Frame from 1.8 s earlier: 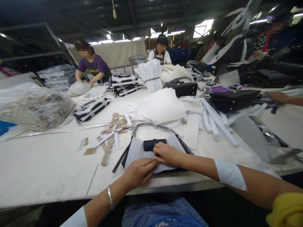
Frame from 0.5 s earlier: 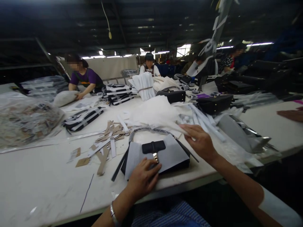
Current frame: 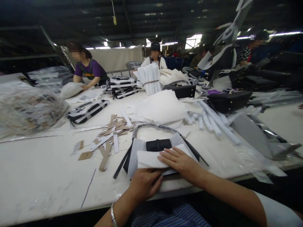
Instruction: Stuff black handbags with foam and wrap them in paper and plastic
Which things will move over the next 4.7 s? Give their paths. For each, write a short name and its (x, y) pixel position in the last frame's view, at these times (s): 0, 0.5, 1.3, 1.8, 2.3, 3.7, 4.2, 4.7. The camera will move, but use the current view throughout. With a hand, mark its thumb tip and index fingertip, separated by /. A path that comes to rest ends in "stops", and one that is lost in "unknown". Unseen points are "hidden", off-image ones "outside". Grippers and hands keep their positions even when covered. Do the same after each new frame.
black handbag with paper lining: (159, 156) (160, 156) (159, 157) (160, 156) (158, 155) (161, 155) (162, 153) (164, 152)
left hand: (161, 178)/(166, 168) (159, 183)/(165, 172) (147, 167)/(166, 161) (159, 170)/(165, 161) (153, 167)/(165, 162) (152, 164)/(165, 160) unknown
right hand: (172, 163)/(159, 158) (169, 164)/(156, 160) (184, 164)/(175, 162) (227, 142)/(229, 133) (227, 151)/(227, 141) (182, 165)/(175, 158) unknown

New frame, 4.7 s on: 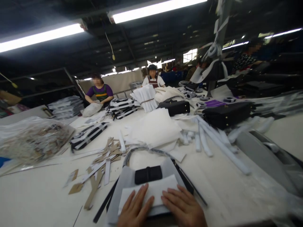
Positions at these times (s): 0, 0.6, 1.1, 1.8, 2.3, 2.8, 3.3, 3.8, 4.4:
black handbag with paper lining: (149, 188) (148, 193) (146, 193) (144, 193) (146, 193) (145, 193) (135, 177) (140, 186) (144, 198)
folded white foam sheet: (149, 194) (149, 196) (146, 196) (139, 195) (140, 197) (139, 196) (115, 185) (133, 184) (145, 201)
translucent plastic strip: (283, 222) (283, 222) (283, 222) (283, 222) (285, 223) outside outside outside outside
left hand: (139, 210)/(154, 198) (146, 209)/(159, 196) (143, 210)/(156, 198) (148, 210)/(147, 196) (146, 209)/(150, 198) (145, 208)/(148, 195) (129, 196)/(115, 180) (137, 202)/(136, 186) (145, 215)/(156, 203)
right hand: (174, 206)/(162, 199) (194, 218)/(186, 205) (183, 213)/(181, 195) (176, 210)/(173, 190) (259, 199)/(249, 191) (215, 199)/(216, 179) outside/(160, 212) (162, 197)/(159, 188) (164, 171)/(161, 160)

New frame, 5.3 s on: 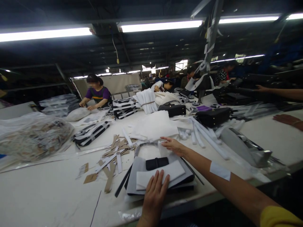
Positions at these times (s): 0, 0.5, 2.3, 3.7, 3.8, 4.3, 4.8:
translucent plastic strip: (163, 146) (162, 144) hidden (169, 141) (171, 149) (172, 169) (178, 188)
left hand: (163, 186)/(169, 176) (162, 186)/(169, 176) (160, 189)/(167, 178) (161, 188)/(167, 177) (161, 187)/(167, 176) (166, 186)/(167, 174) (169, 187)/(174, 172)

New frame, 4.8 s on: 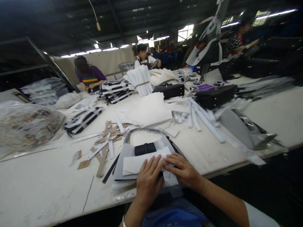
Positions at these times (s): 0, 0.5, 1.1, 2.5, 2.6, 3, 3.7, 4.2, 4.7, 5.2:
translucent plastic strip: (169, 170) (168, 166) (167, 163) (169, 172) (168, 171) (169, 174) (178, 194) (177, 195) (178, 198) (167, 160)
left hand: (158, 173)/(164, 159) (160, 172)/(166, 161) (160, 173)/(167, 162) (160, 172)/(166, 162) (159, 172)/(165, 162) (160, 174)/(164, 160) (162, 170)/(166, 162) stops
right hand: (173, 170)/(164, 166) (157, 149)/(153, 142) (172, 158)/(166, 150) (174, 171)/(166, 171) (175, 175)/(167, 174) (177, 178)/(170, 177) (193, 193)/(180, 190) (186, 204)/(173, 199) (185, 196)/(172, 195) (169, 155)/(163, 157)

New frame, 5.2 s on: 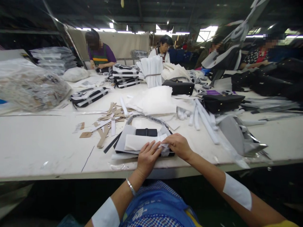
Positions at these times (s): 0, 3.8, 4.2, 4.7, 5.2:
black handbag with paper lining: (145, 141) (151, 137) (145, 140) stops
small piece of clear tape: hidden (249, 160) (186, 143) (163, 142) (162, 142)
right hand: (167, 143)/(161, 143) (254, 162)/(243, 158) (177, 146)/(180, 147) (165, 144)/(164, 143) (164, 143)/(164, 142)

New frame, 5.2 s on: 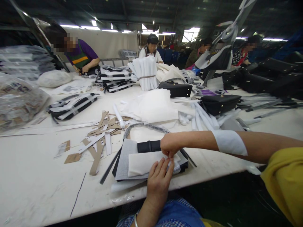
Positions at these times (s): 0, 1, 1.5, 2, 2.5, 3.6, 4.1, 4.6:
black handbag with paper lining: (151, 159) (151, 159) (151, 160) (156, 148) (150, 156) (152, 159) (152, 156) (149, 153)
folded white foam sheet: (151, 163) (153, 161) (153, 164) (152, 162) (152, 160) (153, 161) (154, 158) (150, 155)
translucent plastic strip: (176, 165) (176, 165) (176, 165) (177, 164) (178, 163) hidden (173, 163) (169, 155)
small piece of clear tape: (169, 158) (166, 152) hidden hidden hidden hidden hidden hidden
right hand: (173, 158)/(172, 157) (165, 150)/(165, 143) (164, 156)/(156, 138) (159, 152)/(154, 139) (159, 150)/(157, 142) (167, 173)/(160, 158) (169, 185)/(165, 183) (166, 181)/(164, 174)

